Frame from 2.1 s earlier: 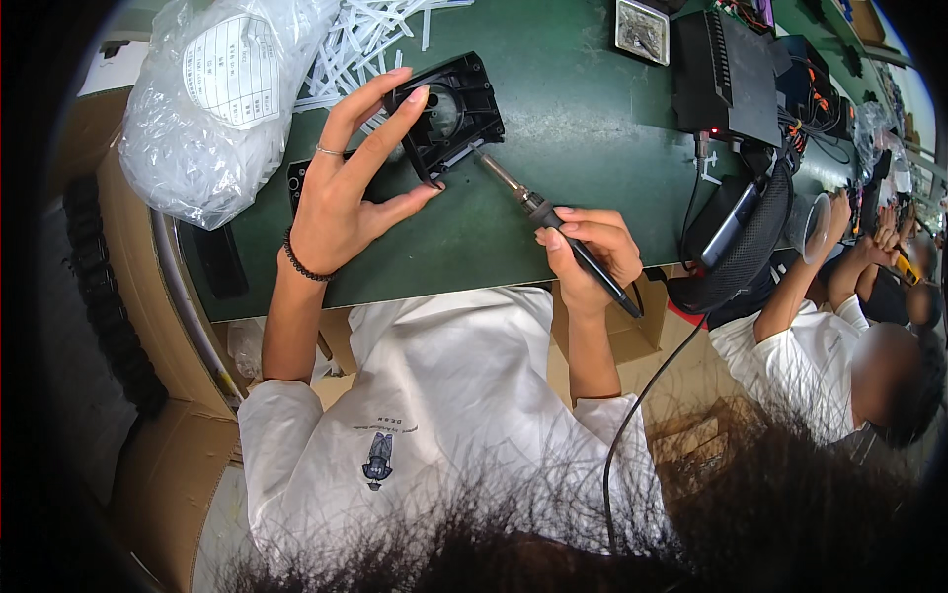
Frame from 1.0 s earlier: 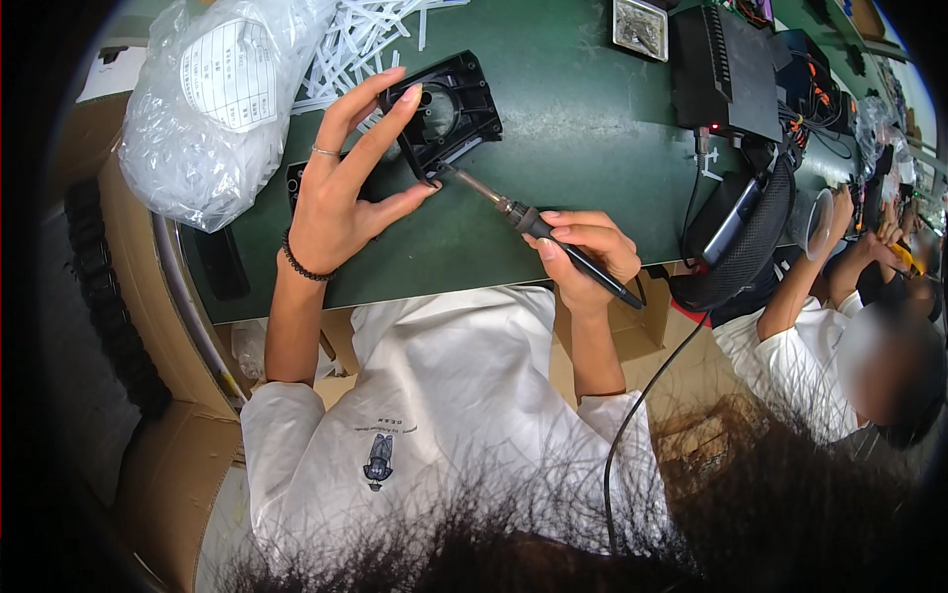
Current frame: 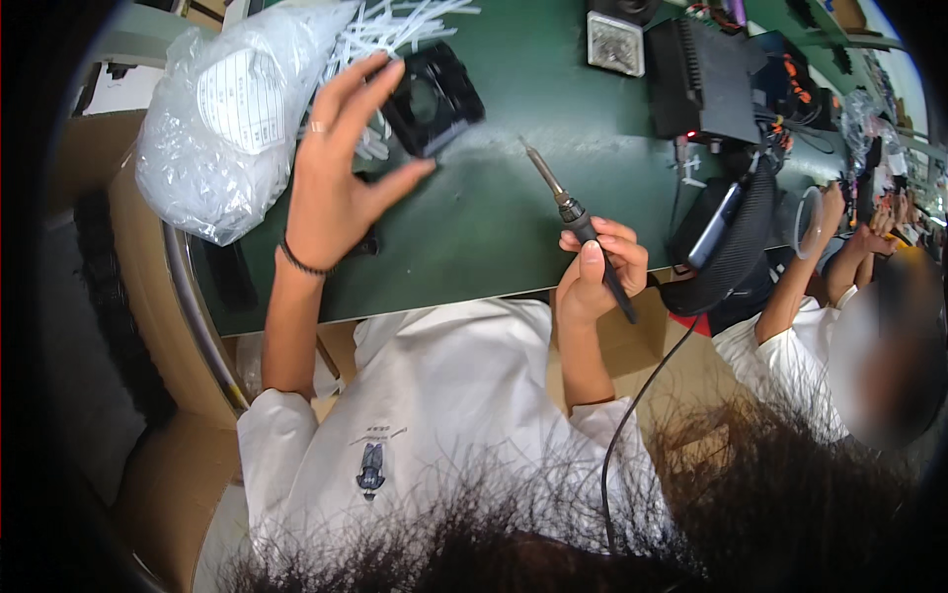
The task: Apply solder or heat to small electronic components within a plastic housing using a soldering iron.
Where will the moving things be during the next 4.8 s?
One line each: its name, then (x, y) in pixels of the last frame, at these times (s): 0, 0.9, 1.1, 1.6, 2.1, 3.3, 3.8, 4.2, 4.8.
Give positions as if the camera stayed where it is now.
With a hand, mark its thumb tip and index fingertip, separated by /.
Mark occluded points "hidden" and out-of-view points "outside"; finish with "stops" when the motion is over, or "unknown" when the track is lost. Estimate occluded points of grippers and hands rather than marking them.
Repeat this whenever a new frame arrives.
soldering iron: (575, 216) (576, 209) (566, 215) (434, 159) (552, 190) (563, 183) (560, 186) stops
black plastic housing: (366, 242) (366, 242) (366, 242) (337, 231) (438, 230) (442, 229) (443, 223) stops
thin translucent white plastic strip: hidden hidden (438, 43) (333, 187) (368, 244) (363, 247) (460, 263) (462, 254) (460, 252)
left hand: (420, 156)/(411, 64) (431, 59)/(424, 48) (429, 47)/(426, 33) (292, 177)/(285, 168) (374, 286)/(357, 266) (348, 263)/(351, 251) (422, 287)/(447, 266) (435, 280)/(458, 258) (431, 274)/(456, 252)
right hand: (586, 243)/(602, 238) (560, 255)/(567, 233) (523, 254)/(524, 242) (393, 252)/(378, 228) (475, 258)/(481, 240) (484, 256)/(491, 233) (485, 256)/(489, 233) stops

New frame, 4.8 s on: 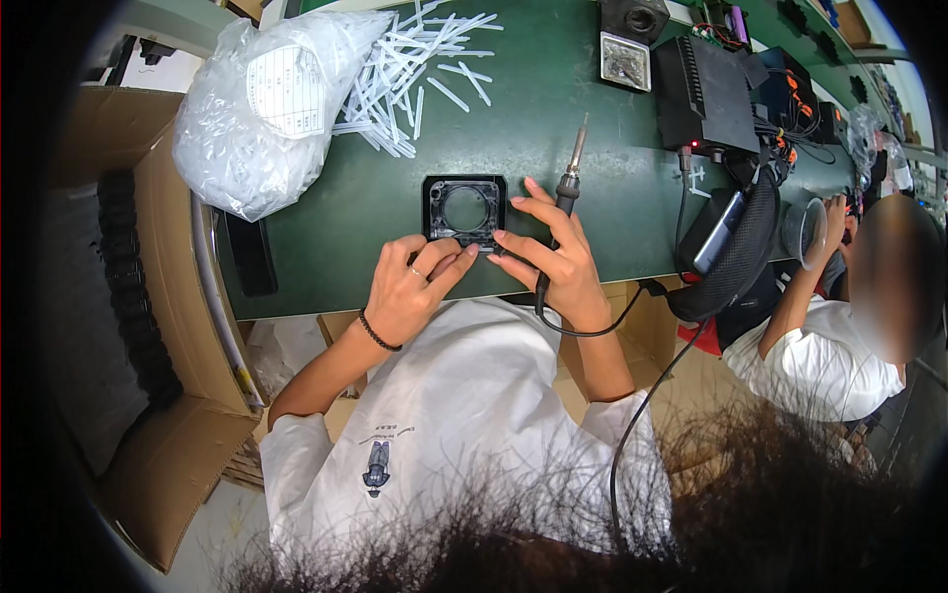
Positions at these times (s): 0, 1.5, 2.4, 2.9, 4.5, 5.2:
soldering iron: (567, 190) (544, 235) (540, 235) (541, 235) (594, 211) (578, 161)
black plastic housing: (464, 212) (443, 153) (441, 150) (440, 149) outside outside
thin translucent white plastic strip: (477, 251) (464, 186) (462, 188) (463, 187) hidden hidden
left hand: (448, 270)/(473, 250) (452, 218)/(429, 135) (452, 220)/(431, 137) (453, 220)/(430, 135) (423, 192)/(396, 114) (120, 194)/(92, 211)
right hand: (498, 262)/(500, 237) (547, 250)/(561, 243) (541, 251)/(556, 247) (544, 252)/(556, 247) (601, 225)/(605, 211) (561, 208)/(546, 193)

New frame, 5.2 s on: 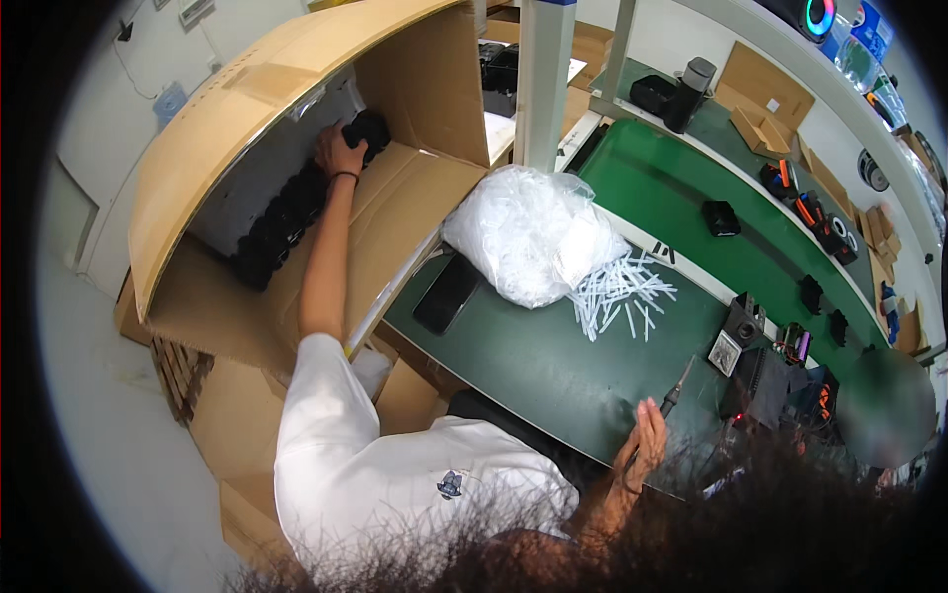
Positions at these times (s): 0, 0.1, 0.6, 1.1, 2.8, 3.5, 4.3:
soldering iron: (671, 397) (680, 411) (682, 413) (687, 419) (677, 363) (719, 397) (687, 381)
black plastic housing: hidden hidden hidden hidden (630, 393) (671, 408) (682, 408)
black plastic housing: hidden hidden hidden hidden (571, 376) (624, 382) (627, 386)
black plastic housing: hidden hidden hidden hidden hidden (563, 358) (582, 377)
left hand: (362, 141)/(337, 118) (382, 136)/(363, 107) (389, 146)/(379, 112) (400, 157)/(391, 111) (556, 406)/(599, 340) (542, 379)/(591, 343) (525, 356)/(542, 329)
right hand: (644, 421)/(643, 406) (643, 423)/(642, 407) (642, 423)/(642, 405) (649, 421)/(648, 410) (588, 425)/(623, 363) (629, 432)/(682, 395) (612, 422)/(633, 402)

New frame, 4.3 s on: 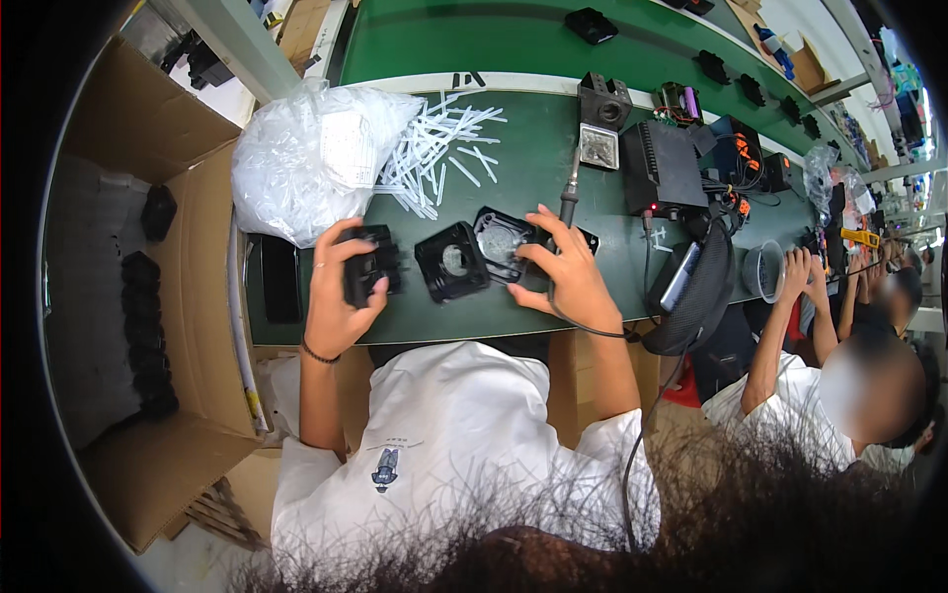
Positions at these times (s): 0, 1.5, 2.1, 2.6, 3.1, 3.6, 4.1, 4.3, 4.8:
soldering iron: (569, 200) (556, 201) (612, 233) (598, 239) (594, 235) (592, 234) (593, 232) (592, 233) (636, 243)
black plastic housing: (579, 243) (579, 243) (536, 251) (536, 246) (539, 245) (535, 244) (536, 244) (535, 246) (545, 219)
black plastic housing: (452, 261) (419, 272) (403, 253) stops
black plastic housing: (369, 264) (340, 269) stops
thin translucent white plastic strip: hidden hidden hidden (495, 318) (532, 283) (526, 281) (522, 281) (522, 282) (535, 249)
left hand: (380, 282)/(372, 248) (406, 318)/(416, 242) (482, 169)/(485, 166) (474, 330)/(484, 322) (497, 302)/(527, 281) (499, 296)/(522, 280) (485, 300)/(510, 279) (483, 298)/(512, 276) (502, 259)/(529, 188)
right hand: (514, 286)/(522, 254) (503, 276)/(504, 254) (554, 280)/(553, 265) (531, 299)/(541, 269) (534, 300)/(535, 270) (534, 298)/(536, 270) (536, 291)/(536, 269) (536, 292)/(536, 271) (650, 303)/(648, 275)

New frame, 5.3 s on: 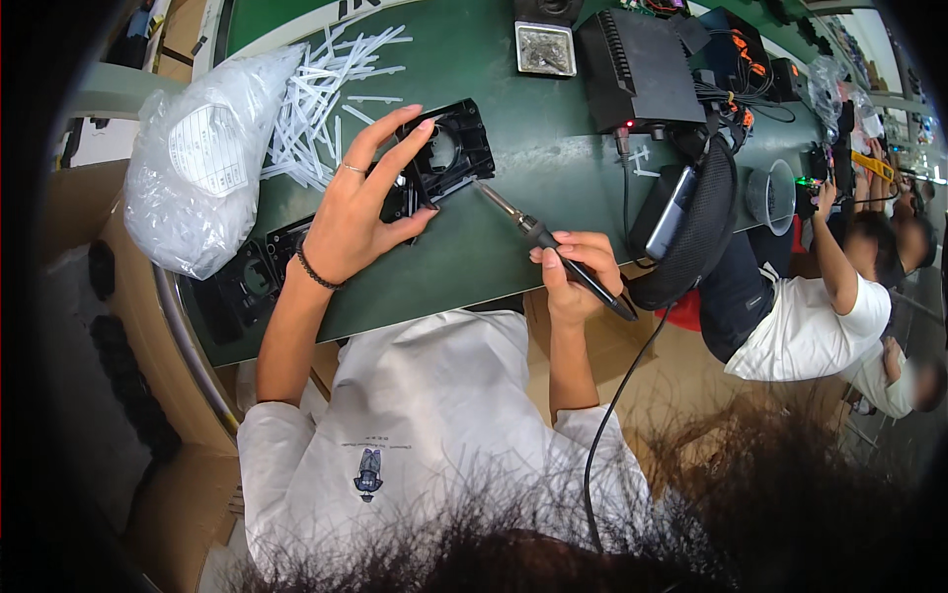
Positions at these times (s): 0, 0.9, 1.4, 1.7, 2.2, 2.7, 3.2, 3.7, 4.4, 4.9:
soldering iron: (539, 234) (532, 233) (520, 242) (520, 244) (565, 231) (589, 196) (468, 151) (537, 168) (527, 176) (539, 170)
black plastic housing: (447, 150) (445, 150) (445, 151) (446, 152) (437, 133) outside outside outside outside hidden
black plastic housing: (397, 200) (397, 200) (397, 200) (397, 200) (397, 200) (397, 200) (380, 213) (441, 209) (453, 203) (452, 214)
thin translucent white plastic strip: hidden hidden hidden hidden hidden hidden (382, 212) outside outside (410, 219)
right hand: (545, 250)/(564, 246) (534, 250)/(555, 248) (528, 263)/(543, 254) (527, 264)/(543, 254) (575, 256)/(589, 252) (578, 236)/(586, 224) (423, 245)/(405, 205) (466, 252)/(466, 218) (457, 259)/(462, 225) (466, 256)/(469, 220)

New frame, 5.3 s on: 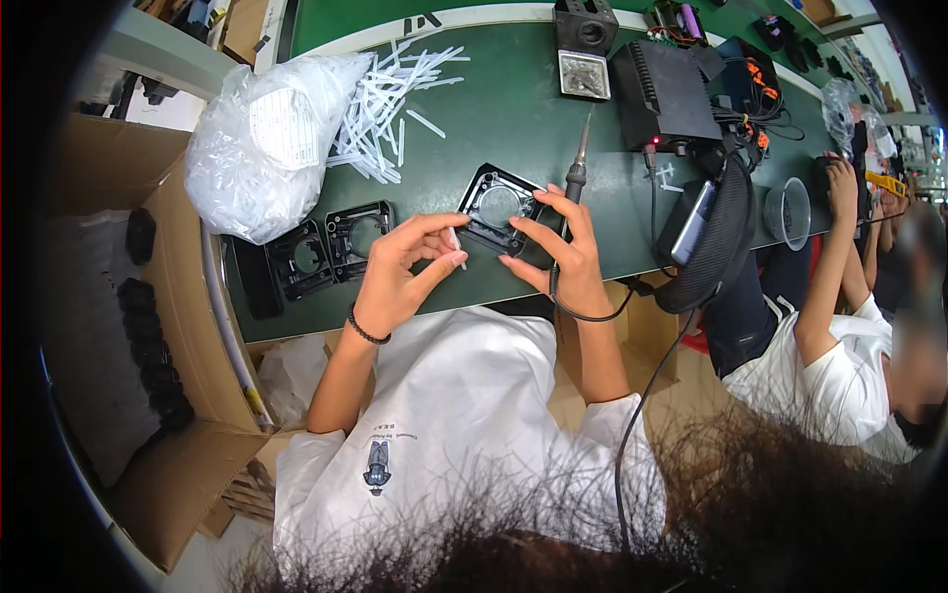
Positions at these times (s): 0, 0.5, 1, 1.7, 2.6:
thin translucent white plastic strip: (456, 248) (462, 261) (497, 256) (496, 254) (489, 247)
left hand: (459, 259)/(463, 231) (462, 279)/(472, 250) (463, 265)/(497, 243) (470, 264)/(495, 250) (448, 271)/(480, 247)

